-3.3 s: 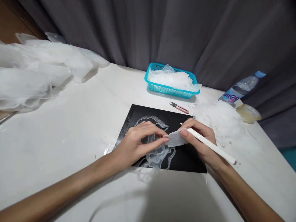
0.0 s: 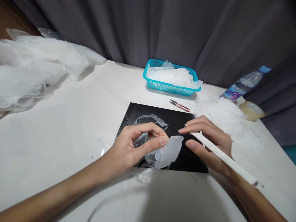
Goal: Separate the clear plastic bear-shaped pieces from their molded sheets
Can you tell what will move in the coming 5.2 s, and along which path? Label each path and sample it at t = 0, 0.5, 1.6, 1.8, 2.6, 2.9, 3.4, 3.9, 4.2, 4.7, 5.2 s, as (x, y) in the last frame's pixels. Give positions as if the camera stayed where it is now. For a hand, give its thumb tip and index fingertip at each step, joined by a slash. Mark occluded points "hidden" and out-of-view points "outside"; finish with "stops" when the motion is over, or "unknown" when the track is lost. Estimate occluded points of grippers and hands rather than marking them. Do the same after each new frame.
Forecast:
white craft knife: (222, 155) (216, 164) (242, 121) (201, 174) (215, 157) (180, 146) (170, 132) (167, 136) (166, 140) (168, 145) (168, 144)
clear plastic bear piece: (169, 152) (167, 160) hidden hidden hidden hidden hidden hidden hidden hidden hidden
clear plastic sheet remnant with cutouts: (151, 154) (151, 154) (151, 149) (148, 150) (151, 146) (146, 147) stops
left hand: (167, 140)/(165, 147) (169, 142)/(171, 151) (148, 147)/(155, 136) (145, 146)/(158, 132) (149, 132)/(151, 116) (144, 126)/(150, 118) (138, 134)/(149, 125) stops
right hand: (183, 139)/(180, 135) (177, 142)/(176, 146) (229, 105)/(225, 106) (176, 141)/(167, 136) (181, 144)/(178, 146) (156, 141)/(151, 134) (147, 136)/(148, 137) (147, 137)/(146, 137) (146, 138)/(145, 138) (149, 137)/(149, 139) (150, 136)/(150, 139)

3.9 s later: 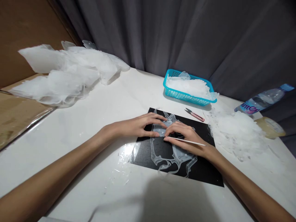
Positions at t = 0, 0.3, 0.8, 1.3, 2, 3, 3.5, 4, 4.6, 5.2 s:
white craft knife: (186, 141) (186, 145) (188, 150) (188, 149) (187, 157) (186, 146) (193, 140) (201, 143) (209, 145) (211, 144)
clear plastic sheet remnant with cutouts: (172, 148) (172, 148) (172, 148) (172, 148) (172, 145) (173, 140) (176, 140) (181, 137) (183, 135) (184, 135)
left hand: (158, 136)/(169, 128) (157, 136)/(168, 127) (158, 136)/(169, 127) (158, 135)/(169, 127) (160, 129)/(162, 118) (165, 128)/(163, 132) (164, 129)/(159, 133) (174, 121)/(168, 127) (173, 122)/(170, 127) (172, 124)/(166, 130)
right hand: (167, 139)/(166, 139) (167, 140)/(165, 140) (169, 140)/(168, 141) (171, 139)/(170, 142) (166, 137)/(164, 133) (172, 128)/(168, 126) (176, 125)/(172, 123) (181, 130)/(175, 120) (182, 133)/(179, 120) (185, 126)/(181, 120)

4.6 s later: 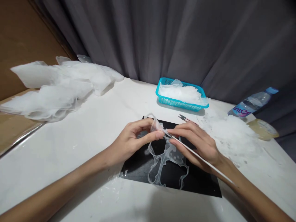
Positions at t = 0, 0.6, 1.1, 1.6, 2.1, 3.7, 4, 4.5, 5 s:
white craft knife: (199, 157) (202, 154) (198, 157) (195, 160) (204, 148) hidden (267, 114) (221, 118) (212, 123)
left hand: (164, 133)/(161, 138) (163, 135)/(158, 141) (163, 134)/(157, 140) (161, 130)/(160, 138) (161, 131)/(160, 138) (155, 137)/(154, 139) (150, 131)/(148, 133) (72, 92)/(56, 84) (50, 73)/(54, 79)
right hand: (174, 144)/(168, 132) (176, 136)/(172, 131) (174, 135)/(170, 131) (169, 140)/(167, 134) (175, 131)/(171, 126) unknown

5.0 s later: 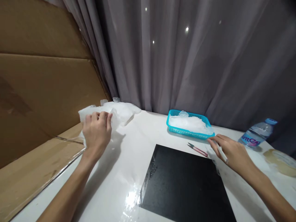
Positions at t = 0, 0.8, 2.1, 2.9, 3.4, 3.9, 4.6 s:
white craft knife: (221, 152) (200, 182) (290, 163) (209, 164) (204, 182) (204, 185) (204, 185)
clear molded sheet of bear shapes: hidden (175, 181) (214, 188) (187, 186) stops
clear plastic bear piece: hidden hidden hidden hidden (106, 160) (129, 162) (179, 166)
left hand: (111, 116)/(110, 118) (173, 154)/(173, 164) (174, 164)/(178, 170) (155, 149)/(147, 153) (119, 153)/(112, 146) unknown
right hand: (211, 141)/(210, 143) (180, 173)/(175, 161) (250, 144)/(263, 161) (193, 151)/(190, 150) (206, 166)/(199, 170) (195, 158)/(193, 156) (183, 163)/(181, 161)

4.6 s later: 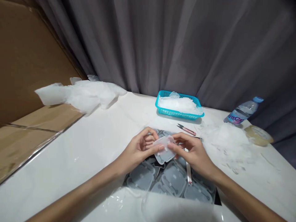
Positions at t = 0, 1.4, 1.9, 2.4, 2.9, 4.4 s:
clear plastic bear piece: (164, 149) (163, 155) (165, 147) (164, 154) (162, 151) (159, 157)
left hand: (164, 145)/(156, 143) (164, 151)/(162, 144) (162, 142)/(150, 144) (163, 149)/(160, 146) (162, 145)/(160, 146) (163, 156)/(165, 153)
right hand: (169, 146)/(167, 143) (170, 152)/(168, 143) (171, 149)/(174, 150) (171, 154)/(173, 154) (168, 154)/(172, 153) (172, 157)/(169, 151)

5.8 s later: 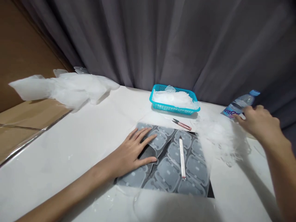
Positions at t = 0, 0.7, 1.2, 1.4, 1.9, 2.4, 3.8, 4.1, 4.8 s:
clear molded sheet of bear shapes: (165, 162) (165, 162) (166, 168) (164, 169) (167, 168) (167, 164) (164, 160) (163, 159) (166, 156)
left hand: (154, 160)/(157, 135) (160, 156)/(153, 140) (156, 144)/(157, 147) (153, 141)/(152, 146) (143, 142)/(142, 146) (154, 143)/(148, 144) (159, 139)/(161, 134) unknown
right hand: (231, 114)/(238, 115) (171, 139)/(175, 139) (173, 137)/(173, 139) (174, 138)/(173, 140) (175, 137)/(175, 138) (170, 135)/(170, 124) (173, 140)/(173, 141) (172, 136)/(172, 137) (170, 134)/(167, 133)

